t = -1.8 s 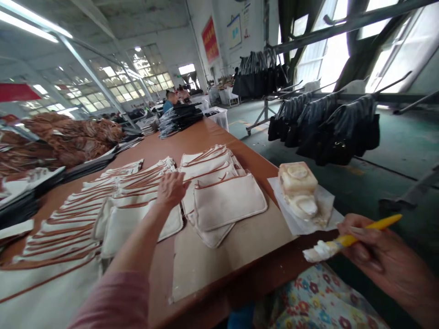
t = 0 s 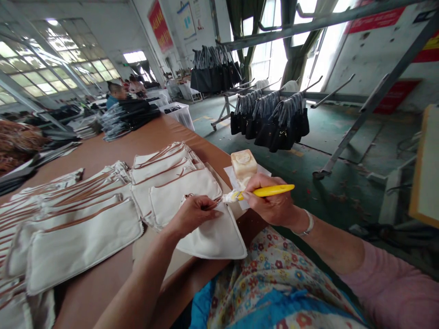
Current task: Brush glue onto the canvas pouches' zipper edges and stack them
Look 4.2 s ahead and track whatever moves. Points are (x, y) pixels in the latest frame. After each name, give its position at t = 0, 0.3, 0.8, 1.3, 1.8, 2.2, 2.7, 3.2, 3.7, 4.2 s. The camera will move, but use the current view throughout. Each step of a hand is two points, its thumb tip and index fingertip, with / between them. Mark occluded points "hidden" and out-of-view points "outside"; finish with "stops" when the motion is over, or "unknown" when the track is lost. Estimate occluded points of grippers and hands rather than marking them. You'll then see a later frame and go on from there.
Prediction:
yellow-handled glue brush: (258, 193) (264, 182) (268, 199) (291, 180) (283, 184) (278, 191) (276, 193) (276, 198) (267, 200) (263, 202)
cream canvas pouch with brown zipper: (213, 230) (216, 233) (211, 228) (207, 232) (170, 281) (178, 277) (169, 292) (177, 293) stops
left hand: (222, 214)/(209, 218) (222, 221)/(223, 220) (218, 230)/(223, 227) (216, 229)/(222, 224) (163, 231)/(166, 244) (200, 237)/(199, 237) (184, 293)/(190, 287) (189, 251)/(187, 256) (189, 259)/(189, 264) (190, 247)/(186, 244)
right hand: (243, 194)/(246, 198) (252, 182)/(256, 188) (257, 195)/(263, 200) (282, 180)/(288, 186) (280, 179)/(285, 185) (274, 187)/(280, 193) (274, 190)/(280, 195) (273, 194)/(278, 199) (264, 196)/(270, 201) (261, 199)/(267, 204)

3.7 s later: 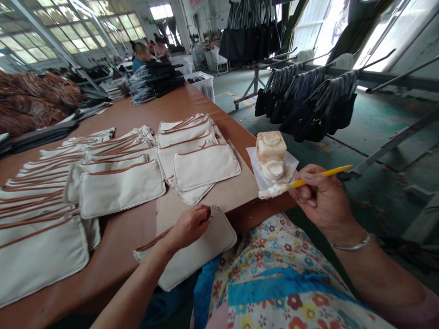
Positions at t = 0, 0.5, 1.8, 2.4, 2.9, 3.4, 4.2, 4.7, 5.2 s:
yellow-handled glue brush: (305, 182) (299, 183) (269, 180) (258, 194) (267, 198) (282, 195) (304, 189) (306, 161) (294, 170)
cream canvas pouch with brown zipper: (192, 247) (193, 246) (207, 233) (204, 232) (206, 233) (114, 198) (122, 191) stops
cream canvas pouch with brown zipper: (206, 167) (206, 167) (206, 167) (206, 167) (206, 167) (206, 167) (214, 162) (233, 184) (241, 200)
left hand: (205, 220)/(205, 225) (206, 211)/(202, 208) (226, 214)/(222, 218) (224, 217)/(221, 221) (208, 224)/(200, 218) (124, 170)/(116, 172) (225, 147)/(220, 152) (240, 180)/(242, 176) (242, 193)/(245, 188)
right hand: (302, 177)/(308, 183) (298, 179)/(303, 185) (258, 180)/(260, 185) (254, 197)/(259, 201) (255, 199)/(259, 206) unknown

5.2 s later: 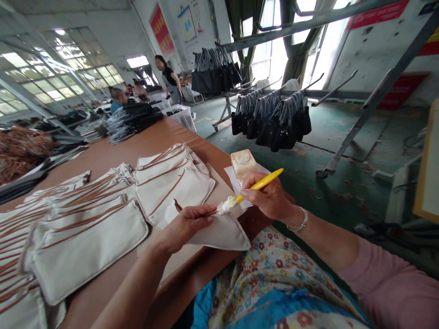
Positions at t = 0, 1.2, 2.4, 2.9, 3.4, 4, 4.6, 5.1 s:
yellow-handled glue brush: (250, 191) (260, 205) (275, 217) (275, 179) (263, 180) (275, 188) (247, 196) (240, 198)
cream canvas pouch with brown zipper: (213, 228) (208, 251) (202, 226) (184, 248) (174, 262) (183, 258) (200, 253) (209, 255)
left hand: (216, 220)/(221, 213) (225, 255)/(216, 259) (214, 239)/(209, 236) unknown
right hand: (244, 187)/(250, 192) (258, 201)/(262, 203) (274, 212)/(275, 214) (273, 180)/(271, 179) (261, 185)/(257, 184) (269, 191)/(267, 190) (240, 195)/(242, 199) (237, 196)/(239, 200)

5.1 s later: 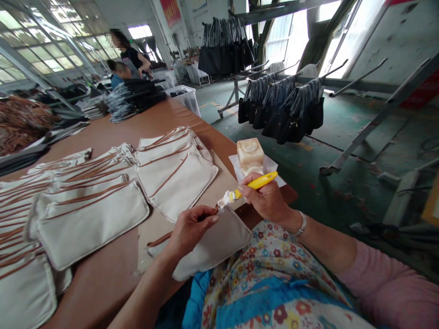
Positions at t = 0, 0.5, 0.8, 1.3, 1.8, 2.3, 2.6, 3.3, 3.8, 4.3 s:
yellow-handled glue brush: (247, 188) (253, 190) (253, 193) (262, 194) (271, 194) (278, 194) (283, 197) (288, 196) (283, 184) (267, 176)
cream canvas pouch with brown zipper: (209, 241) (212, 246) (210, 247) (170, 243) (92, 227) stops
cream canvas pouch with brown zipper: (184, 184) (184, 184) (184, 184) (184, 184) (184, 184) (189, 187) (191, 191) (198, 203) (205, 221) (216, 231)
left hand: (219, 218)/(217, 216) (224, 229)/(220, 229) (220, 224)/(216, 225) (166, 225)/(160, 230) (154, 178)/(152, 172) (189, 165)/(185, 166) (193, 174)/(192, 177) (211, 182)/(204, 178) (222, 198)/(221, 197) (226, 208)/(227, 206)
right hand: (244, 185)/(246, 190) (248, 183)/(253, 185) (247, 188)/(253, 189) unknown

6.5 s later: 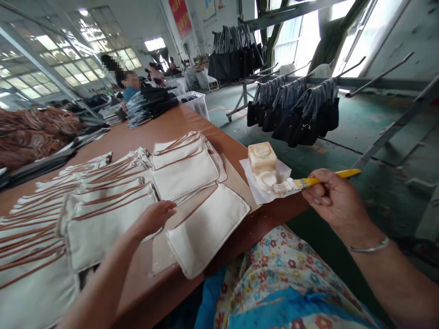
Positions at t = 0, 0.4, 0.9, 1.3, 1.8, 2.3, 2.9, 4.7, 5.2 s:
yellow-handled glue brush: (316, 181) (312, 187) (315, 184) (311, 174) (286, 169) (285, 189) (265, 182) hidden hidden
cream canvas pouch with brown zipper: (207, 228) (211, 228) (206, 234) (207, 237) (206, 235) (213, 237) (220, 241) (114, 228) (114, 228)
left hand: (175, 209)/(174, 208) (214, 195)/(212, 195) (209, 209)/(207, 211) (216, 196)/(210, 202) (215, 200)/(212, 203) (223, 204)/(223, 204) (230, 214)/(230, 212) (168, 175)/(167, 170) (203, 160)/(201, 160)
right hand: (312, 175)/(322, 183) (307, 181)/(312, 187) (312, 179)/(319, 187) (310, 168)/(313, 173) (280, 170)/(278, 172) (283, 192)/(278, 191) (258, 182)/(258, 184) unknown

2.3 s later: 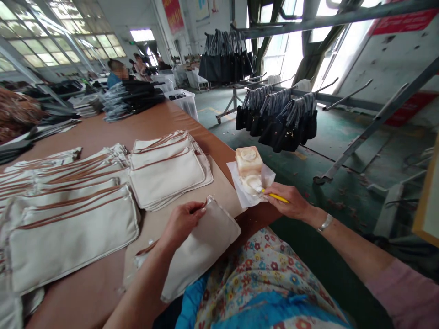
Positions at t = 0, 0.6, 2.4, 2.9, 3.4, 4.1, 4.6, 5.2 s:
yellow-handled glue brush: (270, 194) (251, 187) hidden hidden (272, 183) (290, 179) (266, 190) (297, 171)
cream canvas pouch with brown zipper: (195, 245) (203, 249) (74, 239) stops
cream canvas pouch with brown zipper: (167, 178) (167, 178) (167, 178) (174, 173) (215, 233) (234, 257) (239, 261) (194, 232)
left hand: (208, 209)/(208, 209) (215, 220)/(215, 218) (148, 176)/(148, 172) (189, 161)/(186, 162) (224, 205)/(227, 202) (237, 224)/(236, 224) (236, 226)/(231, 228) (147, 214)/(155, 205)
right hand: (268, 197)/(264, 196) (244, 187)/(244, 189) unknown

